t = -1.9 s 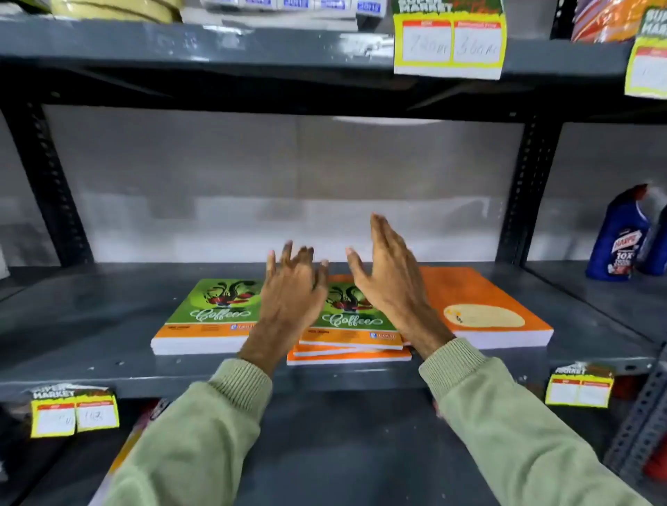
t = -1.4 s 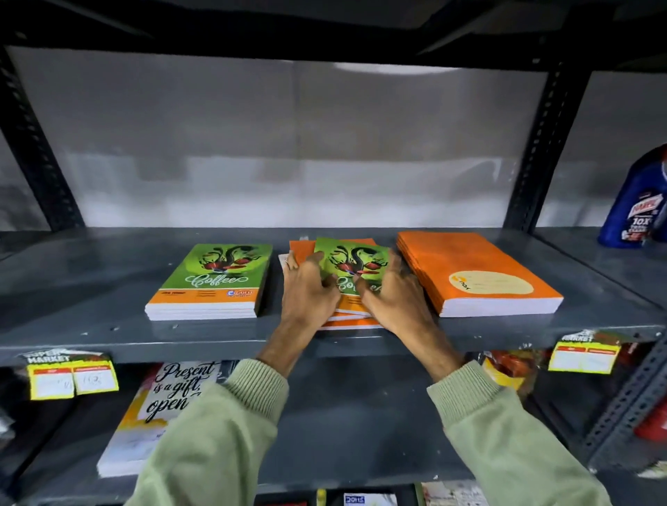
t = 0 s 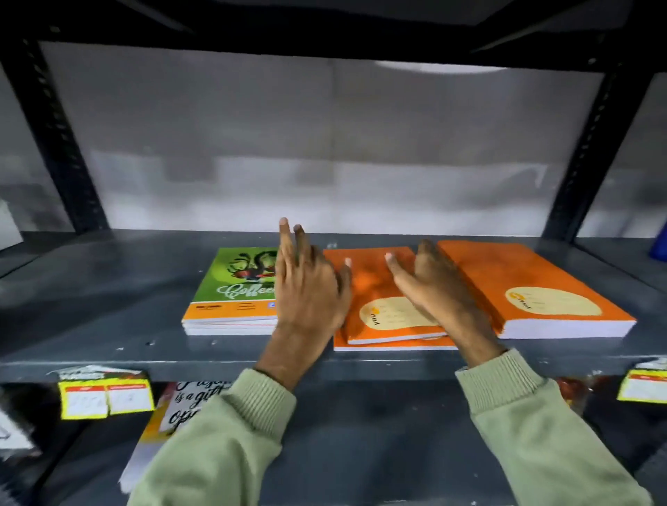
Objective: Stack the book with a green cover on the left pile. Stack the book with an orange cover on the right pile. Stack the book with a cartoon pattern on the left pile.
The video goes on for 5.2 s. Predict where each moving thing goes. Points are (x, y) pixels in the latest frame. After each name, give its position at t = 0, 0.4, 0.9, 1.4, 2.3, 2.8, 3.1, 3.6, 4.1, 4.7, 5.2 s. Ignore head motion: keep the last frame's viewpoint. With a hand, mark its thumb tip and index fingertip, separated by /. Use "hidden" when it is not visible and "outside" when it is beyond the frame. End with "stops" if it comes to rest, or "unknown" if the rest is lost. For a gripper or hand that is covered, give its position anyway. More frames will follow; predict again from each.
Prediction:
orange notebook: (380, 292) (420, 290) (546, 259) (527, 275) (527, 275) (527, 275) (527, 275) (527, 275) (527, 275) hidden hidden
cartoon-cover notebook: hidden hidden (385, 293) (385, 293) (359, 244) (247, 277) stops
orange notebook: (388, 344) (388, 344) (388, 344) (388, 344) (388, 344) (388, 344) (388, 344) (393, 291) (465, 226) (527, 271) (553, 274)
pile of orange notebooks: (529, 290) (529, 290) (529, 290) (529, 290) (529, 290) (529, 290) (529, 290) (529, 290) (529, 290) (529, 290) (561, 295)
left hand: (347, 258)/(312, 251) (357, 279)/(357, 293) (466, 249)/(472, 255) (440, 240)/(424, 264) (328, 244)/(320, 200) (216, 280)/(221, 254) (314, 246)/(309, 236) (367, 294)/(369, 251) (417, 232)/(405, 191) (498, 279)/(495, 247) (548, 307)/(511, 282)
right hand: (388, 253)/(423, 242) (434, 279)/(444, 249) (582, 256)/(565, 227) (541, 237)/(541, 212) (394, 232)/(420, 211) (263, 251)/(281, 246) (342, 238)/(377, 222) (404, 297)/(437, 273) (514, 228)/(522, 190) (569, 277)/(561, 240) (634, 308)/(610, 287)

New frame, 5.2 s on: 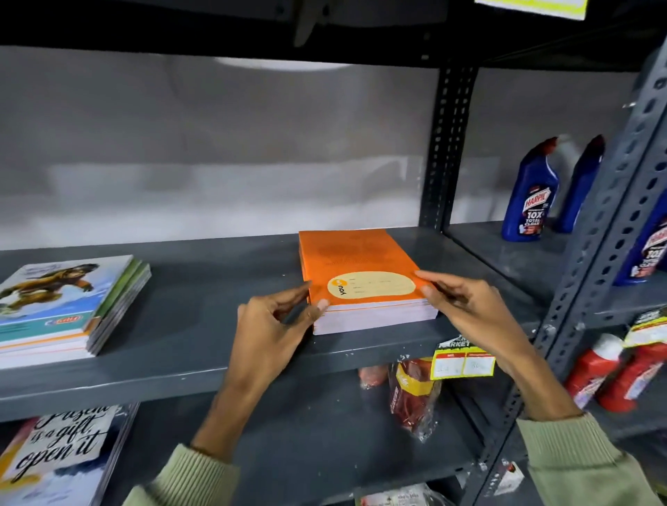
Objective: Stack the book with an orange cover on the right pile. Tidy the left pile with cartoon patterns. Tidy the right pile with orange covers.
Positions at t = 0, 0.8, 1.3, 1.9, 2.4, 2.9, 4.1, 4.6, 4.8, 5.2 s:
cartoon-cover notebook: (50, 295) (50, 295) (50, 295) (50, 295) (38, 296) (17, 298) (65, 297) (116, 289) stops
pile of illustrated notebooks: (56, 315) (56, 315) (56, 315) (56, 315) (46, 316) (27, 318) (68, 317) (121, 309) stops
left hand: (327, 301)/(314, 278) (327, 318)/(315, 297) (267, 283)/(251, 241) outside outside outside outside/(40, 282) (59, 265)/(96, 280) (38, 235)/(78, 252) (268, 227)/(282, 240)
right hand: (422, 291)/(414, 273) (426, 305)/(424, 282) (334, 277)/(357, 229) (56, 290)/(98, 251) (61, 308)/(78, 296) (35, 346)/(68, 310) (106, 275)/(92, 292) (157, 269)/(144, 292) (198, 244)/(214, 252) (381, 210)/(383, 216)

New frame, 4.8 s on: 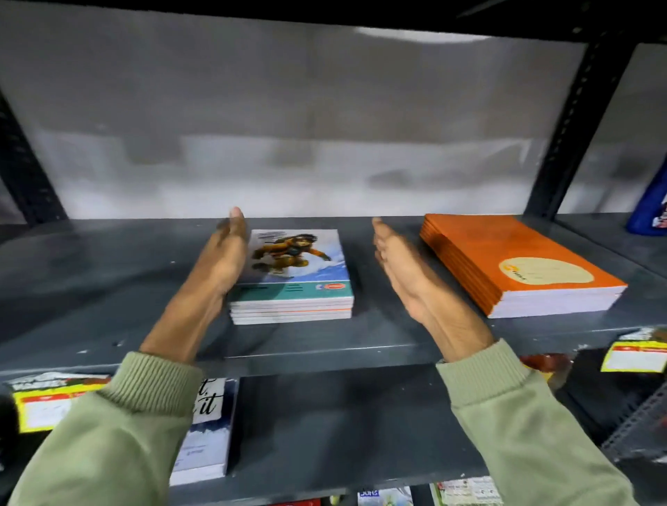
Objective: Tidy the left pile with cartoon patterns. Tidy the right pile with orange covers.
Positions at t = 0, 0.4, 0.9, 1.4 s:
orange notebook: (513, 250) (513, 250) (515, 252) (454, 255)
pile of orange notebooks: (512, 267) (512, 267) (514, 272) (454, 273)
left hand: (238, 204)/(247, 222) (454, 206)/(442, 221) (469, 239)/(460, 241) (407, 240)/(404, 243)
right hand: (371, 220)/(365, 230) (569, 194)/(542, 201) (563, 242)/(562, 259) (503, 247)/(494, 260)

